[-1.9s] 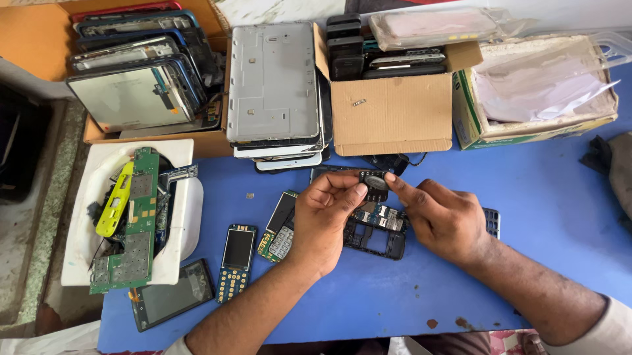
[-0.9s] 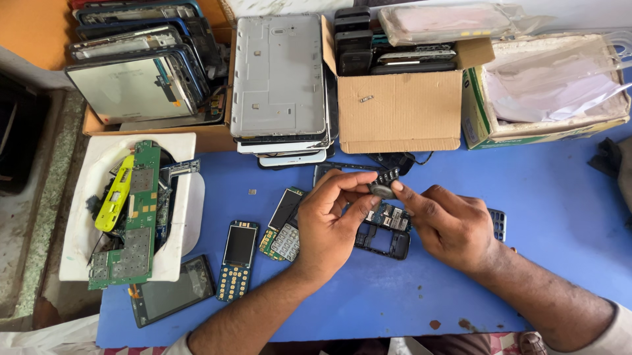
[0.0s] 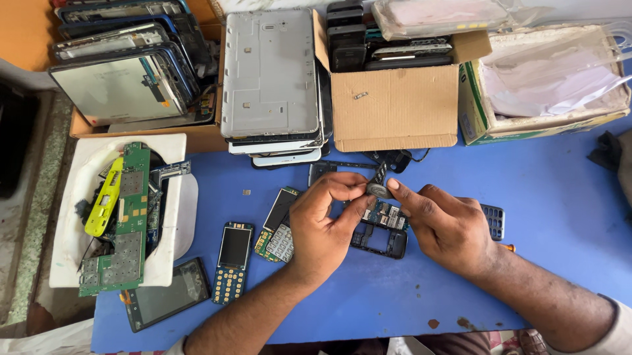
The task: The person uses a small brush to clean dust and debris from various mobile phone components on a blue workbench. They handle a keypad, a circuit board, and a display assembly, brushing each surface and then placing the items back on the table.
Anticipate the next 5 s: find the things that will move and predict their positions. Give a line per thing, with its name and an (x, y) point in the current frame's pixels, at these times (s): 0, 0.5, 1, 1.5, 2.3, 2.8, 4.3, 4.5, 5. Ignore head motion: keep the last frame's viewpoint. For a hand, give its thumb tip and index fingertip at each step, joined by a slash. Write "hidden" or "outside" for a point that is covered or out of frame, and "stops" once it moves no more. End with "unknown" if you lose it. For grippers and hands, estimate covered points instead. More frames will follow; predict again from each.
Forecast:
black rubber phone keypad: (379, 177) (355, 165) (358, 169) (369, 182) (378, 181) (379, 182) (393, 197) (382, 184) (381, 177)
small dark gray brush: (379, 191) (377, 190) (371, 188) (382, 189) (376, 183) (380, 184) (377, 205) (382, 197) (380, 181)
left hand: (371, 196)/(356, 197) (353, 181)/(341, 180) (352, 184)/(345, 182) (356, 188)/(345, 190) (370, 194)/(363, 177) (361, 190)/(354, 175) (381, 212)/(384, 172) (372, 203)/(369, 163) (372, 195)/(363, 163)
right hand: (412, 207)/(395, 178) (411, 211)/(389, 186) (409, 209)/(383, 186) (409, 206)/(389, 182) (412, 204)/(388, 179) (415, 206)/(393, 177) (413, 214)/(387, 197) (421, 207)/(393, 189) (416, 204)/(393, 178)

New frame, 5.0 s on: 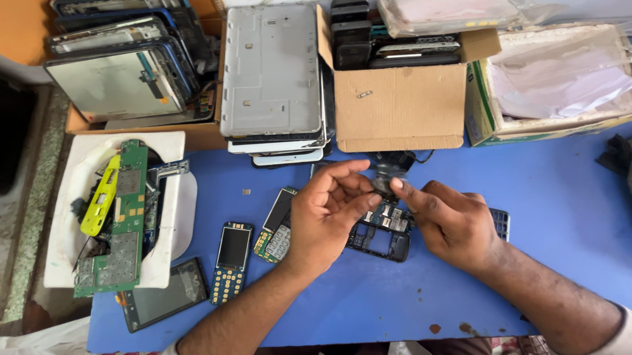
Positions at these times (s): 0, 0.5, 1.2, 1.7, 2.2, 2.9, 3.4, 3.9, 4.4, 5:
black rubber phone keypad: (385, 180) (380, 179) (381, 181) (380, 179) (385, 191) (376, 186) (385, 188) (361, 190) (383, 185) (380, 185)
small dark gray brush: (384, 184) (408, 193) (381, 192) (389, 191) (387, 182) (381, 187) (385, 189) (387, 186) (389, 182) (385, 185)
left hand: (376, 199)/(368, 165) (362, 189)/(355, 167) (369, 196)/(361, 178) (363, 193)/(354, 173) (374, 201)/(375, 175) (364, 192)/(345, 151) (374, 203)/(361, 166) (347, 184)/(331, 161) (366, 193)/(371, 179) (366, 195)/(358, 172)
right hand: (421, 208)/(398, 181) (431, 197)/(423, 181) (414, 209)/(394, 187) (425, 209)/(403, 187) (421, 207)/(401, 180) (417, 213)/(396, 183) (416, 211)/(399, 184) (411, 220)/(387, 194) (422, 204)/(404, 178) (416, 208)/(398, 181)

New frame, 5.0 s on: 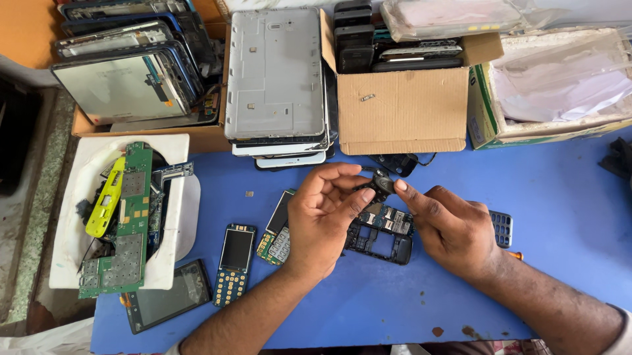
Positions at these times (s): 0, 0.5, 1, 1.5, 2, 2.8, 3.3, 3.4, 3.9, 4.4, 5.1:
black rubber phone keypad: (381, 184) (380, 187) (382, 188) (377, 185) (390, 201) (382, 197) (369, 185) (370, 184) (387, 199) (377, 191) (365, 182)
small dark gray brush: (386, 184) (384, 187) (391, 182) (388, 183) (394, 187) (390, 183) (392, 180) (385, 180) (391, 174) (381, 189) (410, 162)
left hand: (368, 194)/(359, 171) (370, 196)/(350, 166) (370, 193)/(364, 173) (369, 194)/(367, 172) (388, 205)/(370, 164) (378, 201)/(366, 166) (362, 184)/(346, 152) (360, 183)/(345, 152) (376, 200)/(368, 177) (360, 191)/(350, 171) (347, 180)/(339, 163)
right hand: (418, 207)/(400, 180) (414, 209)/(397, 185) (421, 200)/(407, 180) (420, 208)/(402, 182) (423, 205)/(412, 184) (417, 205)/(405, 176) (421, 203)/(408, 177) (415, 205)/(400, 179) (416, 198)/(407, 171) (412, 211)/(396, 188) (443, 180)/(425, 162)

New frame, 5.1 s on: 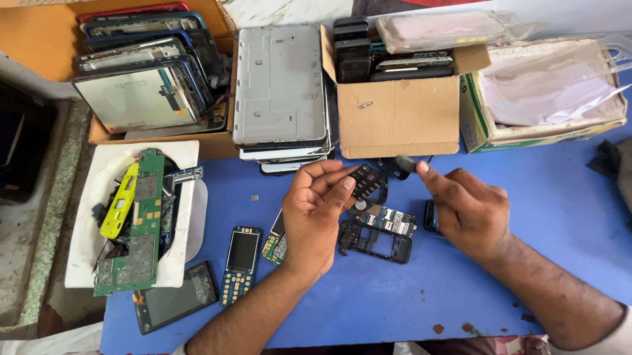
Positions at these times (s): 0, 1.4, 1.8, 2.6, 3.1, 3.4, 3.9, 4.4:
black rubber phone keypad: (364, 182) (382, 191) (386, 190) (373, 186) (371, 182) (370, 184) (367, 188) (300, 279)
small dark gray brush: (407, 164) (398, 171) (377, 197) (395, 173) (377, 188) (374, 190) (417, 175) (416, 173)
left hand: (348, 181)/(340, 166) (377, 198)/(376, 177) (373, 201)/(369, 174) (358, 185)/(362, 177) (357, 183)/(363, 175) (357, 185)/(361, 178) (364, 197)/(363, 183) (292, 286)/(280, 273)
right hand: (439, 180)/(421, 163) (427, 189)/(412, 167) (412, 209)/(394, 191) (422, 194)/(409, 172) (415, 201)/(394, 185) (415, 201)/(393, 186) (436, 186)/(433, 165) (433, 186)/(431, 174)

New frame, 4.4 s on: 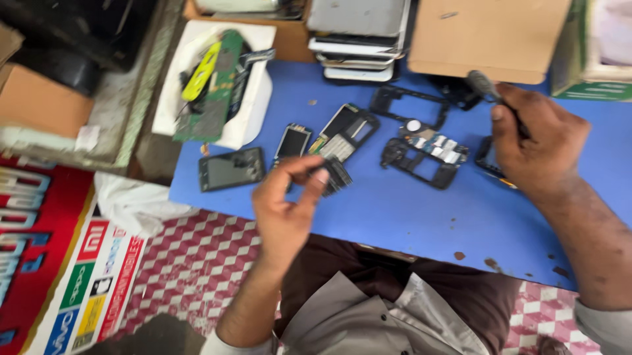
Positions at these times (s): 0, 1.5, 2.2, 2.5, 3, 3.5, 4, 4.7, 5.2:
black rubber phone keypad: (333, 176) (346, 198) (346, 198) (346, 198) (348, 199) (348, 194) (280, 177) (275, 168) (278, 170)
small dark gray brush: (484, 87) (502, 81) (495, 85) (494, 84) (483, 89) (482, 89) (491, 82) (504, 74) (503, 76)
left hand: (325, 173)/(317, 157) (369, 216)/(332, 193) (353, 216)/(320, 184) (353, 213)/(322, 183) (352, 215)/(335, 182) (349, 211)/(341, 186) (289, 191)/(266, 169) (284, 184)/(248, 160) (287, 182)/(244, 157)
right hand: (499, 103)/(501, 89) (517, 117)/(519, 101) (502, 117)/(510, 104) (511, 122)/(512, 105) (493, 115)/(500, 107) (491, 115)/(499, 106) (497, 106)/(499, 97) (498, 101)/(501, 94) (496, 107)/(499, 102)

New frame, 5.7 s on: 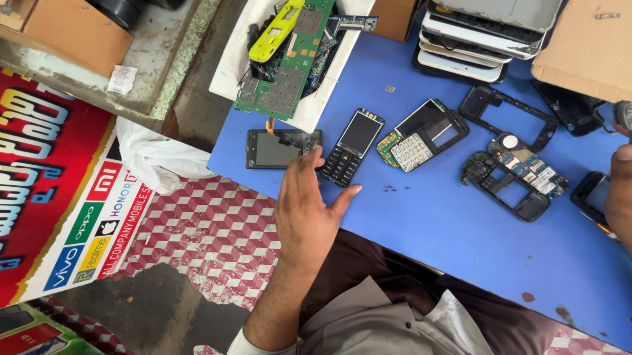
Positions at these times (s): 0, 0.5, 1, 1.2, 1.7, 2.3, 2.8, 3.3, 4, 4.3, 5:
small dark gray brush: (624, 114) (625, 124) outside outside outside (631, 127) (629, 128) outside (630, 127) (626, 133) outside
left hand: (360, 189)/(316, 148) (359, 187)/(344, 164) (358, 194)/(351, 164) (365, 208)/(362, 175) (360, 207)/(360, 175) (357, 206)/(357, 174) (357, 204)/(357, 175) (359, 203)/(357, 174) (354, 189)/(344, 167) (355, 186)/(339, 158) (377, 197)/(361, 169)
right hand: (608, 147)/(607, 141) (627, 154)/(626, 142) (631, 154)/(628, 140) (631, 156)/(628, 136) (631, 156)/(625, 135) (629, 154)/(626, 143) (626, 155)/(625, 141) outside/(628, 135) (629, 163)/(625, 141) (630, 165)/(631, 146) outside

